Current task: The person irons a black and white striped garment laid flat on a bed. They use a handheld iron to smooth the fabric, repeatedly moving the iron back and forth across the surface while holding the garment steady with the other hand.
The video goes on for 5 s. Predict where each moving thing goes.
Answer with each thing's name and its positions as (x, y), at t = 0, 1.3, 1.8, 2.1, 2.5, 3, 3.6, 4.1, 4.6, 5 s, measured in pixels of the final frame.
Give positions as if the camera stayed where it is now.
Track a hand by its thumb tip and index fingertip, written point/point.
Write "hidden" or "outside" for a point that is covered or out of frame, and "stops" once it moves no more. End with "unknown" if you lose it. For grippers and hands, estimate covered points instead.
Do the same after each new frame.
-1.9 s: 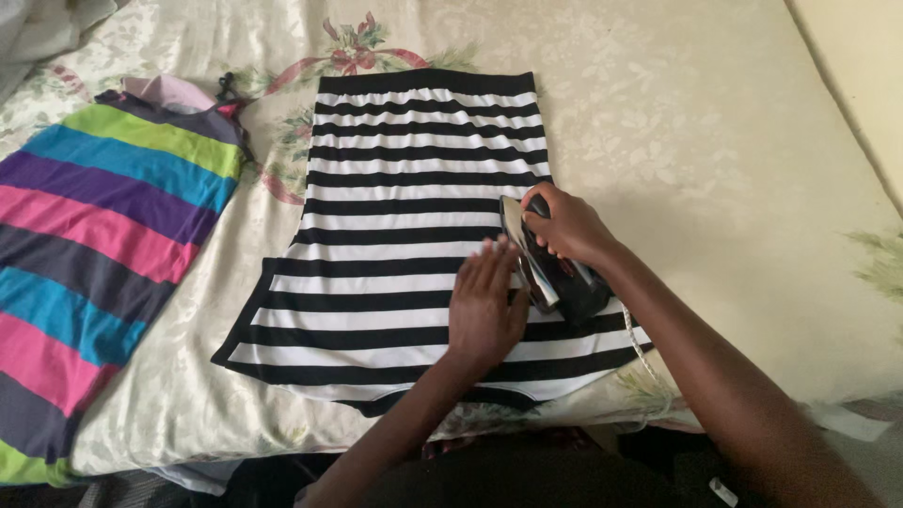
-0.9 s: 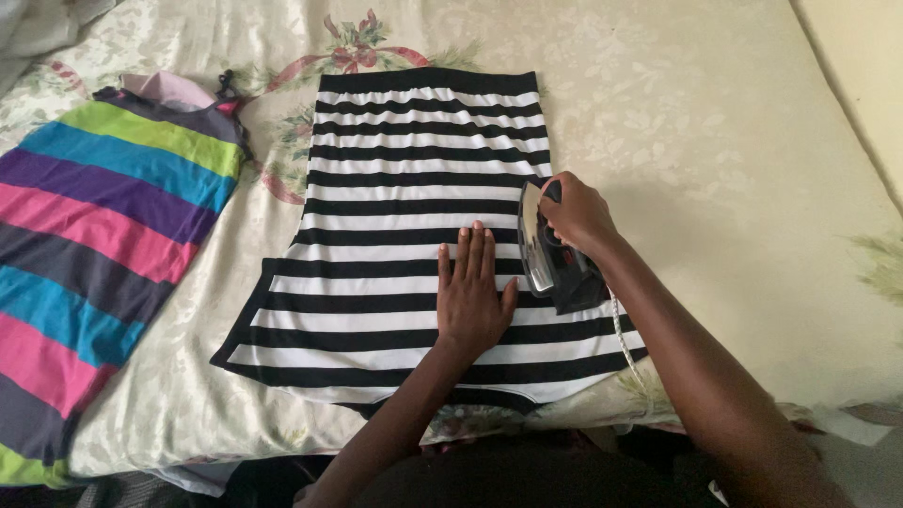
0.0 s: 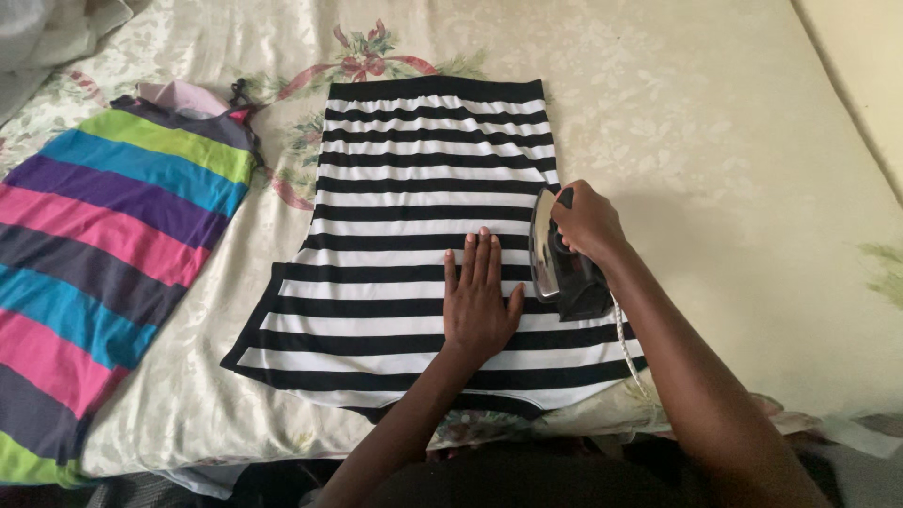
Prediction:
black and chrome iron: (569, 260) (542, 254) (533, 259) (526, 255) (514, 256) (507, 251) (502, 268) (506, 287) (500, 300) (484, 266)
left hand: (520, 287)/(490, 241) (490, 281)/(455, 238) (470, 280)/(448, 241) (466, 281)/(445, 242) (462, 280)/(445, 240) (462, 280)/(441, 240) (459, 280)/(432, 241) (432, 275)/(391, 239) (421, 274)/(384, 240) (416, 274)/(382, 239)
right hand: (558, 207)/(562, 205) (521, 202)/(528, 204) (509, 208)/(515, 207) (504, 206)/(508, 202) (492, 208)/(494, 205) (484, 203)/(486, 202) (477, 223)/(480, 218) (473, 245)/(478, 235) (466, 253)/(470, 245) (455, 219)/(461, 213)

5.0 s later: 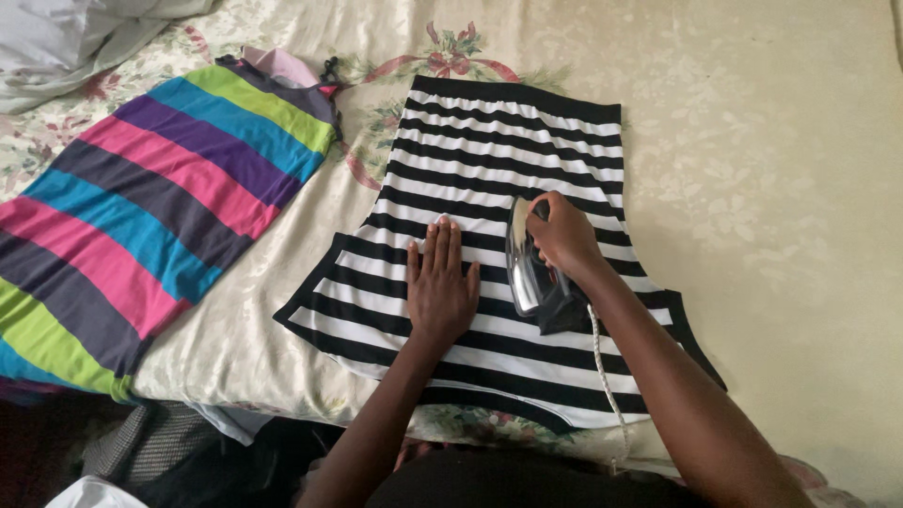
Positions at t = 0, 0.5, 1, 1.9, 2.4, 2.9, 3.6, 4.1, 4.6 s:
black and chrome iron: (545, 270) (543, 268) (559, 278) (532, 262) (483, 253) (522, 266) (474, 251) (511, 274) (470, 268)
left hand: (477, 263)/(451, 224) (475, 265)/(450, 227) (397, 196)/(374, 192) (381, 185)/(372, 195) stops
right hand: (526, 218)/(532, 214) (527, 216)/(529, 211) (526, 232)/(530, 226) (499, 250)/(507, 221) (452, 238)/(458, 211) (487, 256)/(490, 230) (444, 237)/(445, 215) (478, 268)/(479, 247) (438, 264)/(436, 243)

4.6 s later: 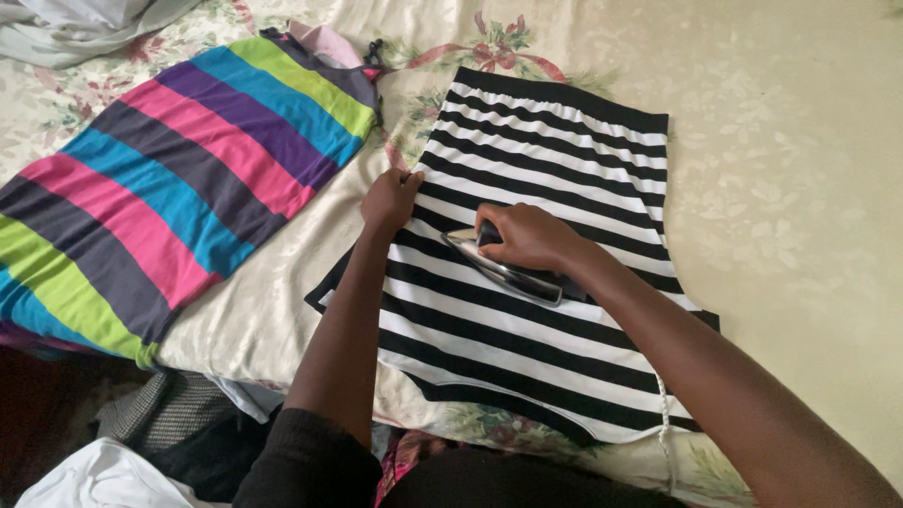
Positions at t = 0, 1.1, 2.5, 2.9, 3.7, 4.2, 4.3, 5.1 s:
black and chrome iron: (514, 262) (527, 275) (474, 272) (496, 279) (458, 260) (432, 247) (426, 245) (415, 248)
left hand: (420, 174)/(410, 181) (417, 176)/(405, 182) (329, 251)/(312, 262) (350, 239)/(320, 242) (360, 212)/(348, 218) (356, 221)/(348, 214) (356, 226)/(346, 214) (344, 230)/(335, 212)
right hand: (482, 255)/(481, 233) (497, 270)/(493, 246) (443, 264)/(440, 237) (461, 269)/(463, 244) (424, 244)/(431, 220) (397, 231)/(404, 207) (390, 226)/(394, 203) (376, 224)/(391, 203)

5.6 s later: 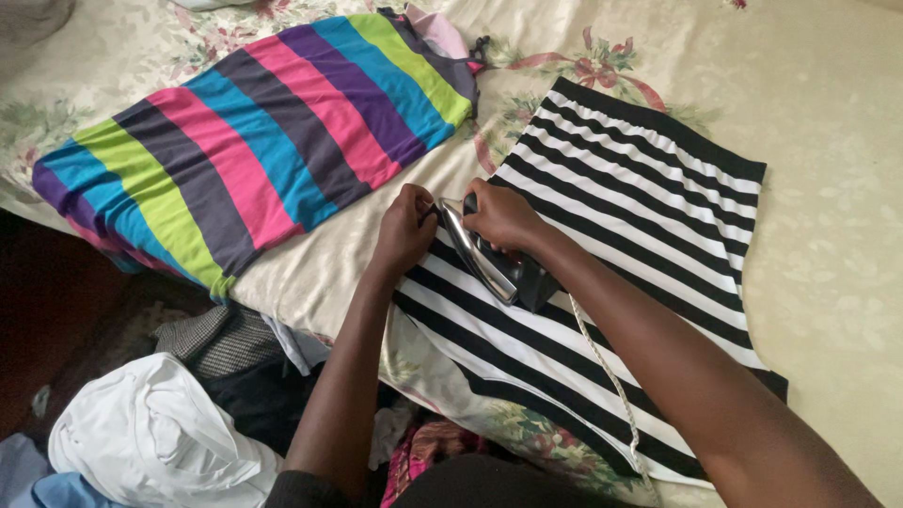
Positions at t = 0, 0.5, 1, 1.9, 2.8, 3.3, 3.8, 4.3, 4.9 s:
black and chrome iron: (495, 255) (491, 257) (498, 257) (589, 277) (540, 236) (540, 235) (528, 228) (557, 245) (553, 243)
left hand: (432, 218)/(426, 200) (434, 219)/(428, 201) (434, 212)/(426, 202) (514, 237)/(493, 198) (500, 234)/(471, 199) stops
right hand: (468, 224)/(472, 205) (465, 221)/(469, 202) (466, 228)/(469, 203) (558, 255)/(565, 231) (514, 212)/(520, 185) (513, 214)/(517, 188) (500, 205)/(509, 178) (529, 225)/(533, 199) (526, 219)/(531, 194)

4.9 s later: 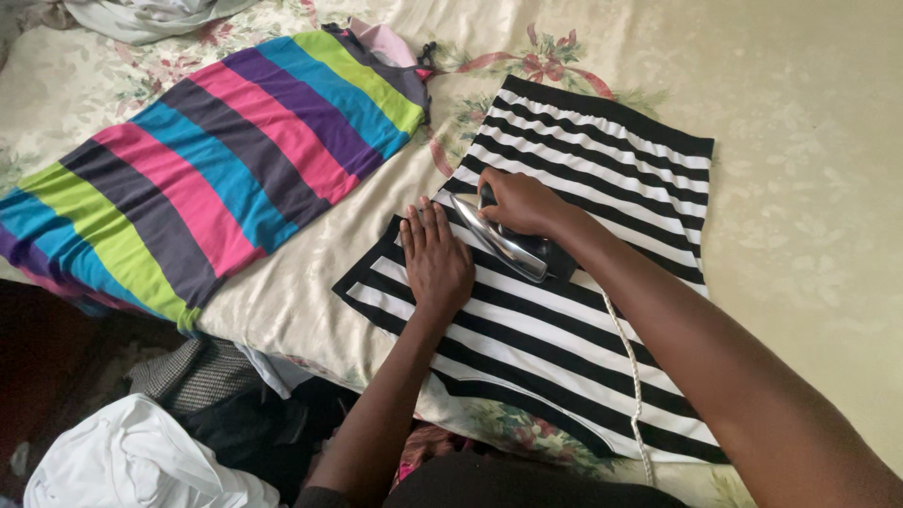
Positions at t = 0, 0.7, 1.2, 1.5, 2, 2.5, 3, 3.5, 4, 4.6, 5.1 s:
black and chrome iron: (512, 237) (508, 235) (485, 220) (504, 233) (546, 256) (556, 263) (562, 261) (594, 271) (623, 278) (646, 290) (664, 290)
right hand: (482, 217)/(485, 191) (477, 218)/(480, 191) (457, 198)/(464, 171) (473, 213)/(476, 187) (514, 239)/(515, 212) (524, 243)/(526, 220) (533, 238)/(537, 214) (565, 248)/(569, 222) (595, 253)/(598, 228) (620, 270)/(622, 248) (637, 265)/(643, 244)

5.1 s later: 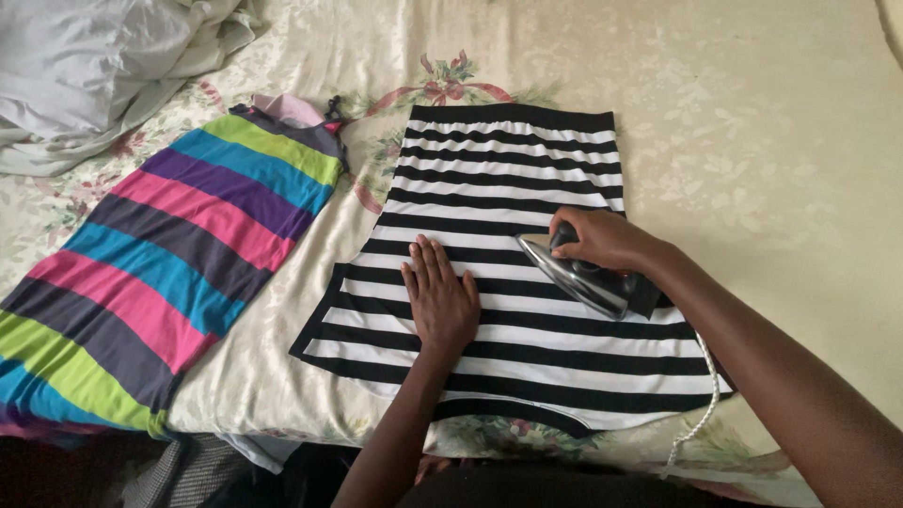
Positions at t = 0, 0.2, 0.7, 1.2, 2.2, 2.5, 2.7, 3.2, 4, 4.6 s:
black and chrome iron: (590, 272) (614, 262) (600, 290) (600, 302) (733, 267) (742, 258) stops
black and white striped garment: (499, 264) (499, 264) (499, 264) (499, 264) (499, 264) (499, 264) (506, 262) (503, 265) (502, 270) (496, 282)
left hand: (466, 271)/(430, 241) (466, 271)/(431, 242) (532, 282)/(510, 242) (533, 285)/(510, 242) (534, 290)/(512, 246) (491, 283)/(487, 253) (425, 264)/(412, 239) (356, 280)/(336, 289) (333, 304)/(313, 316) (334, 316)/(304, 317)
right hand: (554, 257)/(556, 236) (581, 229)/(591, 209) (586, 239)/(588, 232) (587, 251)/(590, 243) (692, 223)/(712, 188) (636, 295)/(662, 264) (634, 288)/(665, 278) (636, 303)/(653, 299) (660, 324)/(675, 314) (663, 346)/(685, 346)

